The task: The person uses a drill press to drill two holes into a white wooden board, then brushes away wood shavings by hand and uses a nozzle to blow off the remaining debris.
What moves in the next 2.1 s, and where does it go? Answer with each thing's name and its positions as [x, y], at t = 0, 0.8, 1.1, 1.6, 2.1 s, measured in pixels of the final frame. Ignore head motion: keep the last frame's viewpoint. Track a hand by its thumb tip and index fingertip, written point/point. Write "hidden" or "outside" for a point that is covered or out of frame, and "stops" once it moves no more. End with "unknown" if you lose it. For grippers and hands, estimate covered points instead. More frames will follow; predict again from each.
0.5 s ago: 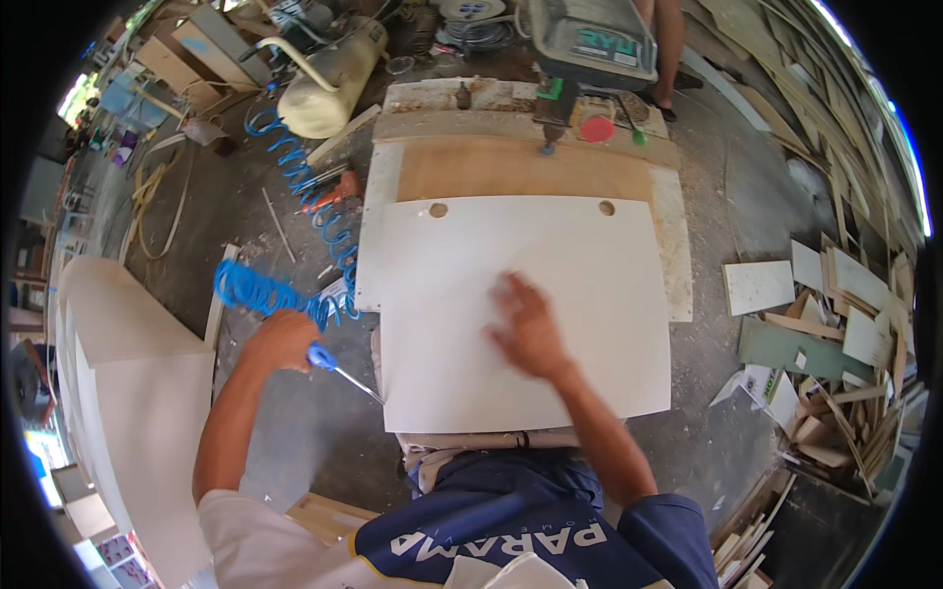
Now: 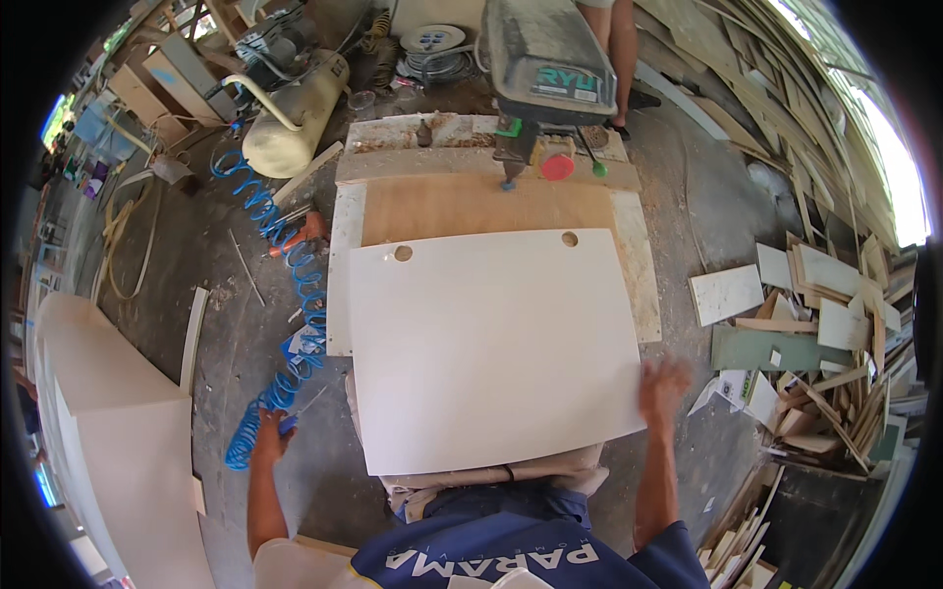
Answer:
blue air blow gun with coiled hose: [289, 423] [344, 430] [351, 430] [344, 450] [344, 450]
left hand: [290, 429]/[285, 414] [349, 444]/[323, 423] [329, 404]/[326, 401] [376, 365]/[357, 367] [363, 359]/[357, 373]
right hand: [642, 371]/[666, 358] [376, 318]/[376, 283] [348, 327]/[352, 281] [525, 271]/[563, 242] [617, 279]/[644, 271]

